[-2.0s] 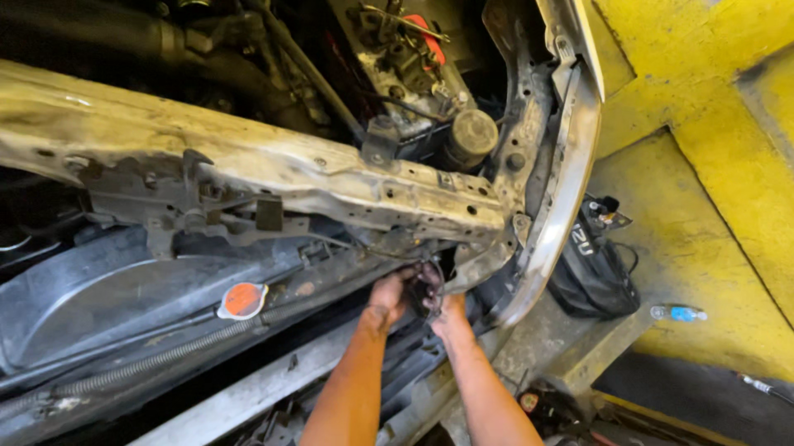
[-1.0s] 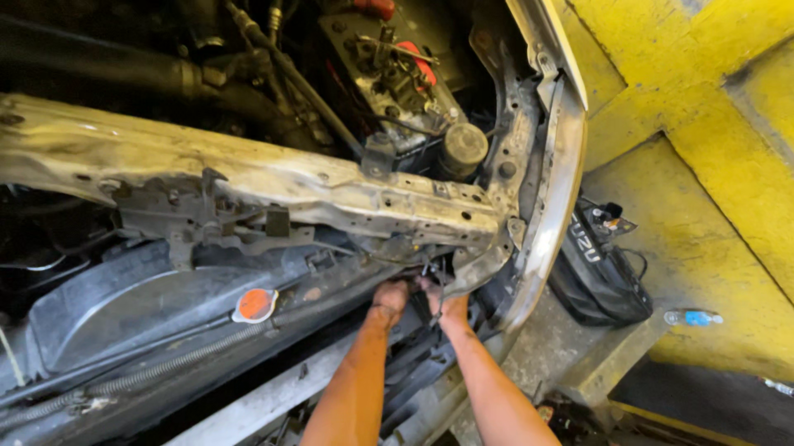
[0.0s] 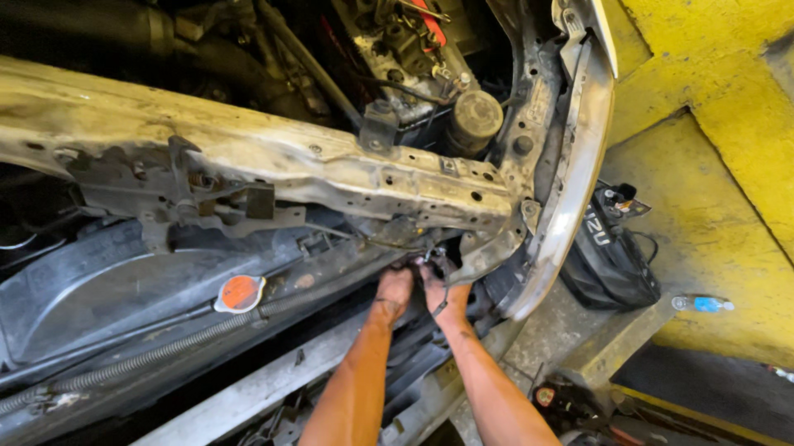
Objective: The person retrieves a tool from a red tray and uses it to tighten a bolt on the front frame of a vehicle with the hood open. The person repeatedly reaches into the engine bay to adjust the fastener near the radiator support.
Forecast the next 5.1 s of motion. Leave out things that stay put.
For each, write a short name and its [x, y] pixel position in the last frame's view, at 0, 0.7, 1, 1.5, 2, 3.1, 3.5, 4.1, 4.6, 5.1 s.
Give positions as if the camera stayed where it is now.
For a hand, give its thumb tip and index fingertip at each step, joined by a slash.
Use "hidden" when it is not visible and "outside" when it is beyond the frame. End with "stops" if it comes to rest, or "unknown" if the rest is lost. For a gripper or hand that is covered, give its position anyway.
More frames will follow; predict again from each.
left hand: [414, 261]/[422, 244] [421, 264]/[429, 250] [429, 261]/[434, 251] [428, 265]/[430, 254] [429, 263]/[431, 253] [431, 265]/[429, 264] [426, 271]/[427, 264] [388, 295]/[391, 292] [383, 328]/[380, 322] [403, 280]/[402, 277]
right hand: [423, 263]/[431, 257] [422, 266]/[426, 261] [431, 265]/[436, 262] [433, 262]/[434, 262] [436, 267]/[436, 260] [433, 272]/[431, 264] [434, 266]/[431, 264] [434, 286]/[437, 285] [408, 308]/[414, 303] [396, 312]/[404, 299]

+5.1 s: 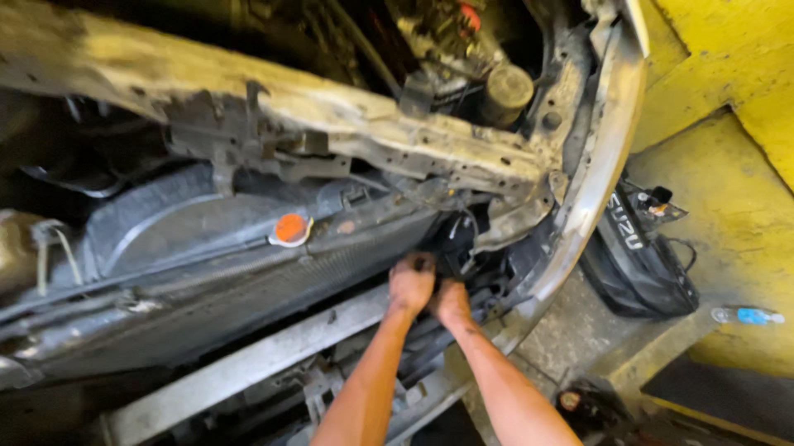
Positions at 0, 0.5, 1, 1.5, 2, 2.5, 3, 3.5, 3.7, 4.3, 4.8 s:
small black-handled screwdriver: [448, 271] [480, 270] [484, 278] [486, 281] [480, 284] [477, 285] [473, 287] [468, 284] [469, 275] stops
left hand: [431, 256]/[429, 255] [462, 224]/[472, 214] [465, 215]/[475, 216] [470, 220]/[478, 219] [471, 236]/[474, 231] [462, 238]/[468, 235] [466, 238]/[473, 238] [459, 247]/[459, 244] [458, 246]/[454, 242] [460, 246]/[453, 245] [457, 250]/[452, 249]
right hand: [423, 290]/[431, 279] [474, 253]/[474, 251] [484, 237]/[488, 231] [486, 241]/[487, 235] [481, 245]/[486, 236] [472, 252]/[477, 243] [482, 250]/[482, 245] [474, 248]/[472, 242] [474, 244]/[478, 249] [462, 241]/[454, 239] [464, 240]/[462, 243]

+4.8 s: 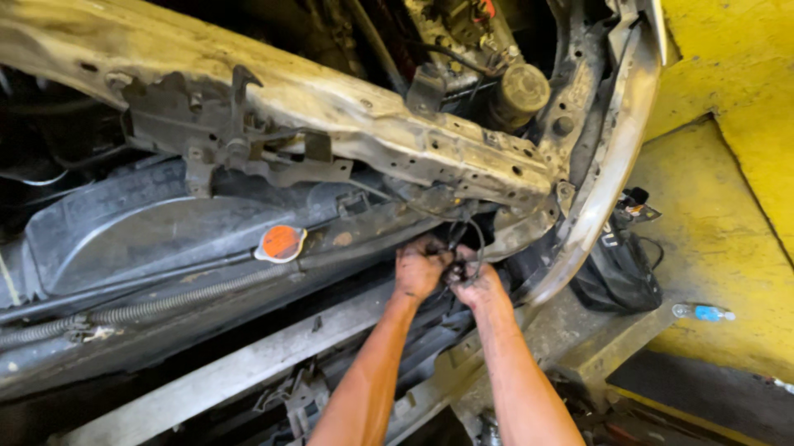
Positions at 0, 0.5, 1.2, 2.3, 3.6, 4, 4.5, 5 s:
small black-handled screwdriver: [454, 274] [450, 287] hidden outside outside outside outside outside
left hand: [448, 253]/[443, 252] [445, 250]/[444, 244] [415, 269]/[414, 264] outside outside outside outside outside
right hand: [454, 241]/[453, 244] [455, 252]/[455, 245] [430, 270]/[421, 268] outside outside outside outside outside

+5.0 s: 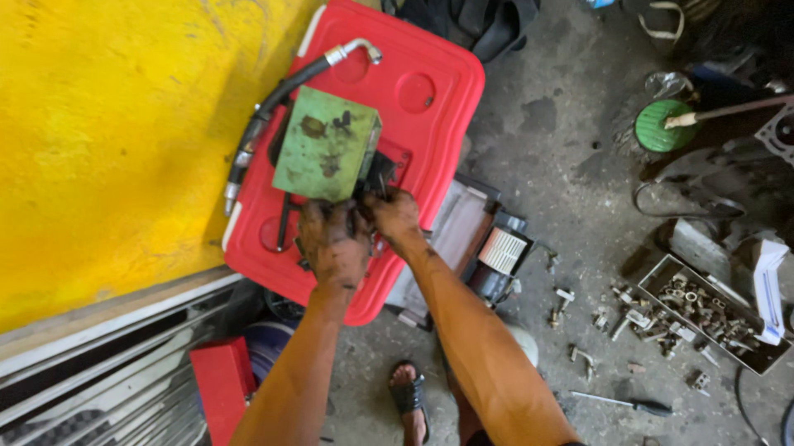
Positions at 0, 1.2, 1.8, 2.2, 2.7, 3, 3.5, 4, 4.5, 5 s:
small black-handled screwdriver: [381, 190] [413, 188] hidden hidden hidden hidden hidden hidden hidden hidden
left hand: [360, 209]/[352, 198] [358, 187]/[347, 186] [345, 181]/[337, 191] [346, 183]/[339, 193] [348, 180]/[340, 189] [347, 178]/[340, 189] [347, 182]/[340, 193] [348, 188]/[341, 197] [348, 186]/[341, 195] [428, 308]/[433, 307]
right hand: [362, 188]/[360, 194] [393, 177]/[385, 169] [385, 143]/[382, 141] [378, 158]/[377, 147] [378, 159]/[374, 169] [398, 137]/[404, 129] [380, 149]/[374, 132] [382, 149]/[374, 134] [403, 122]/[408, 122] [457, 315]/[461, 310]

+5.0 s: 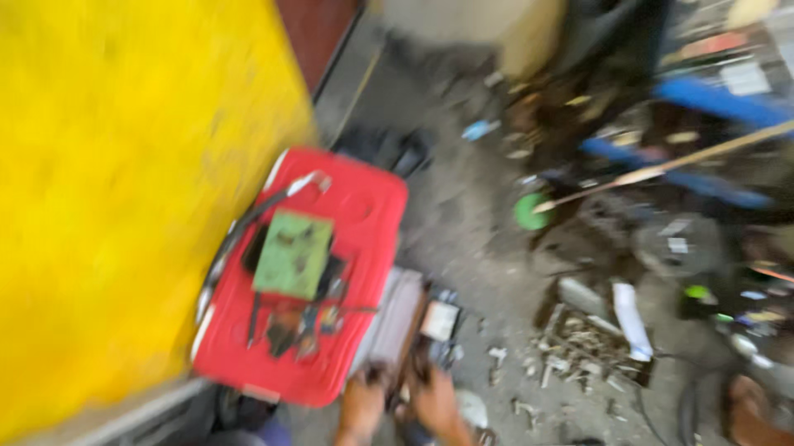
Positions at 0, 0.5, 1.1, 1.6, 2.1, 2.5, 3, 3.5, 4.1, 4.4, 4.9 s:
left hand: [385, 368]/[389, 367] outside outside outside outside outside outside outside outside outside outside
right hand: [409, 368]/[412, 364] outside outside outside outside outside outside outside outside outside outside

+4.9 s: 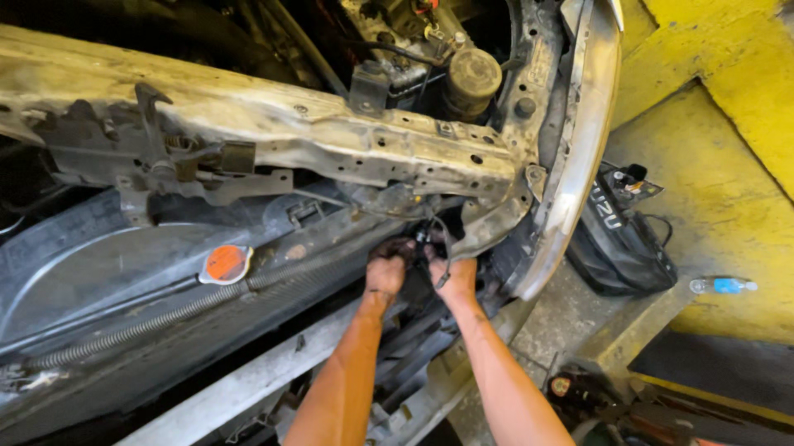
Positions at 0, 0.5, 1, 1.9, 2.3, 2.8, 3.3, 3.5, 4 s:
right hand: [427, 247]/[434, 233] [419, 238]/[421, 225] [421, 245]/[422, 232] [414, 256]/[421, 242] stops

